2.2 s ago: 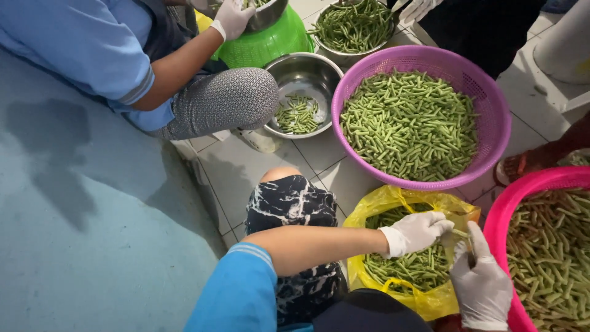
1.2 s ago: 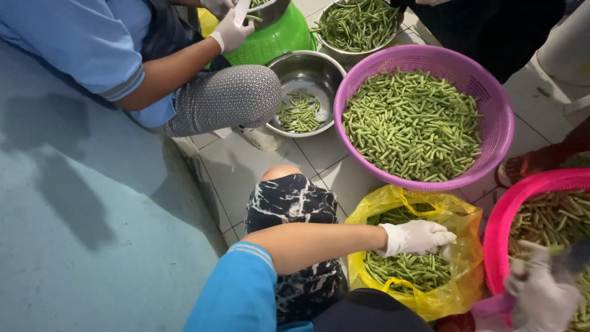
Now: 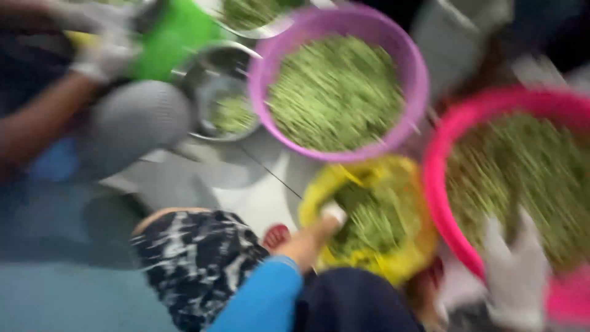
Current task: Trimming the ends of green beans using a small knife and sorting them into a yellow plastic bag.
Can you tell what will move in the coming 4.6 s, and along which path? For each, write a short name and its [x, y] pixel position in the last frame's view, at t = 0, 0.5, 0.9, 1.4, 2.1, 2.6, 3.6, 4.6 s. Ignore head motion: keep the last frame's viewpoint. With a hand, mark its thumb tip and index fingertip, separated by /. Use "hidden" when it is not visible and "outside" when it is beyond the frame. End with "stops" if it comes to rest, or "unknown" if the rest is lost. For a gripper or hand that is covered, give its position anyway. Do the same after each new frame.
small knife with pink handle: [512, 221] [480, 213] [440, 212] [414, 209] [409, 206] [442, 202] [405, 213] [390, 205]
green bean: hidden hidden [359, 197] [387, 199] [394, 192] [402, 203] hidden hidden
green bean: hidden hidden hidden hidden hidden hidden [386, 209] [373, 192]
left hand: [328, 190]/[326, 191] [330, 203]/[324, 204] [356, 204]/[363, 192] [382, 200]/[386, 196] [368, 214]/[385, 182] [332, 230]/[325, 208] [377, 222]/[380, 211] [372, 188]/[373, 184]
right hand: [491, 221]/[511, 204] [463, 219]/[476, 213] [418, 206]/[433, 196] [384, 201]/[391, 200] [381, 194]/[388, 192] [411, 193]/[420, 198] [404, 216]/[397, 194] [391, 209]/[391, 210]

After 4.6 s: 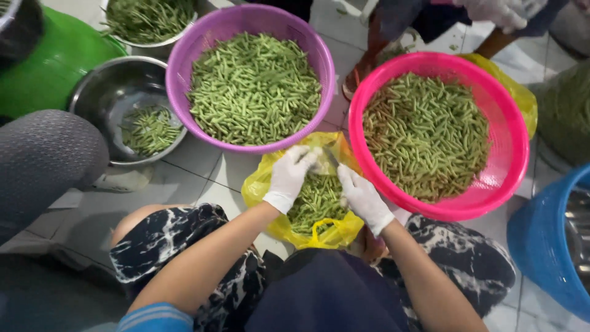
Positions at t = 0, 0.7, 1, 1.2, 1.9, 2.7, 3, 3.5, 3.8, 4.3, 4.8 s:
small knife with pink handle: [336, 167] [339, 171] [372, 151] [397, 138] [338, 173] [411, 144] [347, 180] hidden hidden hidden hidden
yellow plastic bag of beans: [306, 194] [306, 194] [306, 194] [306, 194] [306, 194] [306, 194] [309, 196] [312, 204] [313, 206] [305, 196] [306, 198]
green bean: [320, 159] [348, 165] [342, 172] [341, 175] [349, 166] hidden hidden hidden hidden hidden hidden
left hand: [319, 155]/[318, 153] [331, 176]/[331, 168] [339, 177]/[342, 167] [336, 180]/[329, 152] [336, 176]/[338, 174] [307, 195]/[291, 174] [279, 196]/[243, 172] [255, 184]/[265, 187] [249, 177]/[214, 195] [246, 203]/[262, 208] [229, 197]/[218, 220]
right hand: [338, 169]/[338, 172] [342, 174]/[339, 154] [367, 156]/[361, 155] [378, 139]/[406, 129] [332, 173]/[334, 162] [393, 147]/[418, 139] [339, 193]/[358, 178] [330, 178]/[341, 173] [329, 180]/[346, 156] [329, 149]/[338, 137] [340, 158]/[353, 146]

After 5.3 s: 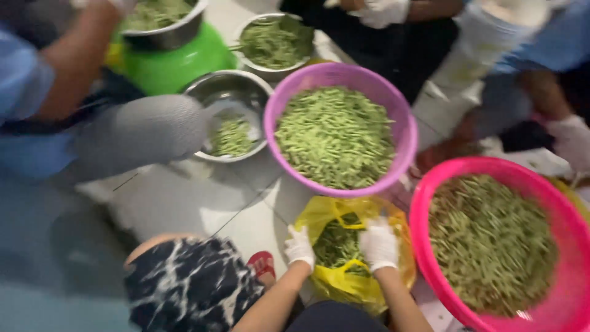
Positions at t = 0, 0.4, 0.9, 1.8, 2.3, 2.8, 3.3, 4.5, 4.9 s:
small knife with pink handle: hidden [402, 226] [402, 226] [402, 226] [402, 226] [402, 226] [402, 226] [447, 262] [479, 245]
yellow plastic bag of beans: [348, 251] [359, 246] [360, 238] [363, 233] [360, 238] [359, 235] [358, 236] [374, 251] [374, 251]
green bean: hidden hidden hidden hidden hidden hidden hidden [451, 257] [440, 265]
left hand: [299, 243]/[305, 226] [312, 242]/[312, 231] [309, 238]/[317, 224] [311, 231]/[321, 216] [313, 231]/[318, 214] [323, 227]/[321, 214] [364, 222]/[374, 215] [436, 259]/[425, 267] [427, 277]/[421, 282]
right hand: [362, 235]/[368, 226] [321, 263]/[322, 239] [332, 224]/[334, 205] [352, 235]/[349, 221] [353, 233]/[348, 216] [408, 254]/[413, 249] [412, 262]/[417, 258] [447, 263]/[443, 258] [447, 244]/[461, 253]

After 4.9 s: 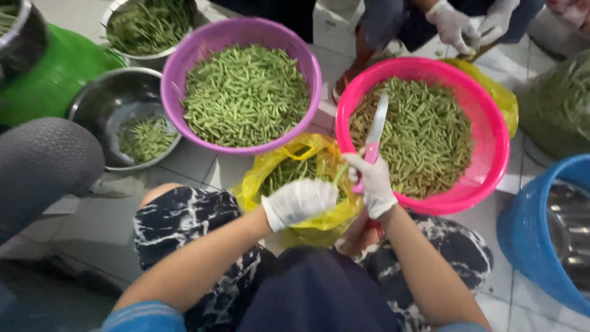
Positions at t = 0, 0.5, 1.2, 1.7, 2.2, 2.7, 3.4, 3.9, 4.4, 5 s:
small knife with pink handle: [372, 143] [347, 135] [335, 173] [351, 178] [331, 157] [327, 156] [327, 172] [330, 161] [337, 155] [332, 154]
yellow plastic bag of beans: [297, 189] [297, 189] [296, 183] [291, 173] stops
green bean: [339, 175] [321, 168] hidden hidden hidden hidden hidden hidden hidden hidden
green bean: hidden hidden hidden [302, 165] [317, 162] [319, 162] [311, 162] [248, 121] hidden hidden
green bean: hidden hidden hidden hidden hidden hidden hidden hidden [317, 164] [330, 166]
left hand: [326, 190]/[324, 197] [316, 166]/[314, 164] [283, 192]/[280, 189] [296, 173]/[300, 166] [314, 172]/[314, 165] [314, 173]/[312, 169] [297, 156]/[305, 159] [244, 119]/[250, 122] [314, 175]/[313, 180] [322, 171]/[324, 169]
right hand: [343, 154]/[358, 157] [326, 154]/[332, 151] [333, 180]/[331, 172] [346, 188]/[345, 176] [331, 158]/[324, 155] [334, 159]/[325, 157] [338, 154]/[316, 175] [335, 160]/[332, 170] [323, 153]/[322, 158] [331, 159]/[329, 162]

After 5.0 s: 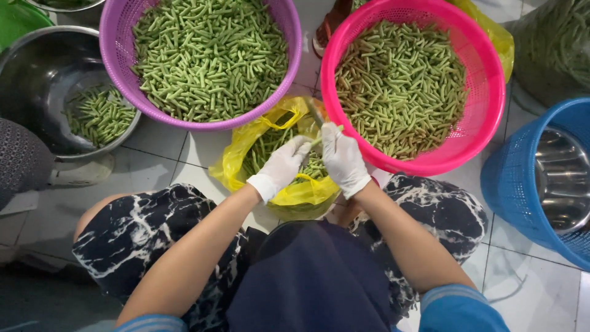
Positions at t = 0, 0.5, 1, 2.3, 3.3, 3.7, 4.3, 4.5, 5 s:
small knife with pink handle: [321, 124] [358, 121] [337, 122] [314, 128] [311, 133] [318, 128] [377, 96] [336, 128] [333, 122]
green bean: [320, 138] [314, 135] [308, 129] [289, 116] [299, 137] [305, 141] hidden hidden hidden
left hand: [311, 145]/[313, 141] [295, 147]/[303, 137] [298, 143]/[304, 150] [280, 131]/[289, 139] [292, 146]/[295, 132] [301, 155]/[299, 132] [284, 154]/[280, 154] [284, 151]/[279, 152] [297, 158]/[289, 149]
right hand: [322, 132]/[319, 133] [375, 98]/[332, 116] [322, 130]/[326, 111] [307, 140]/[304, 109] [307, 137]/[296, 108] [319, 127]/[313, 126] [379, 103]/[382, 89] [326, 128]/[339, 112] [311, 125]/[314, 127]

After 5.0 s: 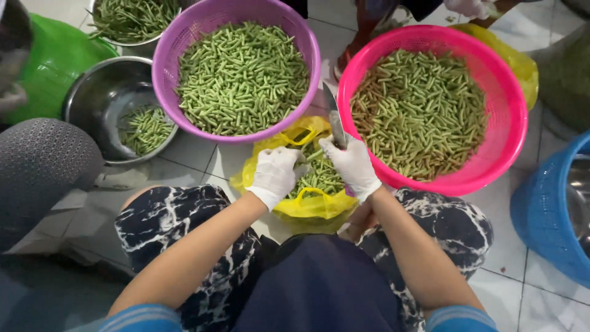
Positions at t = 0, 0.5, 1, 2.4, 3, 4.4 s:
small knife with pink handle: [338, 135] [338, 135] [320, 140] [333, 140] [366, 104] [395, 103]
green bean: [305, 157] [321, 146] [311, 145] [315, 143] [305, 149] hidden
left hand: [307, 169]/[300, 160] [315, 158]/[315, 149] [300, 156]/[307, 149] [309, 152]/[308, 155] [302, 158]/[303, 144] [303, 158]/[297, 157]
right hand: [319, 136]/[321, 138] [329, 130]/[324, 142] [325, 135]/[316, 140] [318, 139]/[322, 119] [350, 111]/[360, 103] [392, 105]/[402, 99]

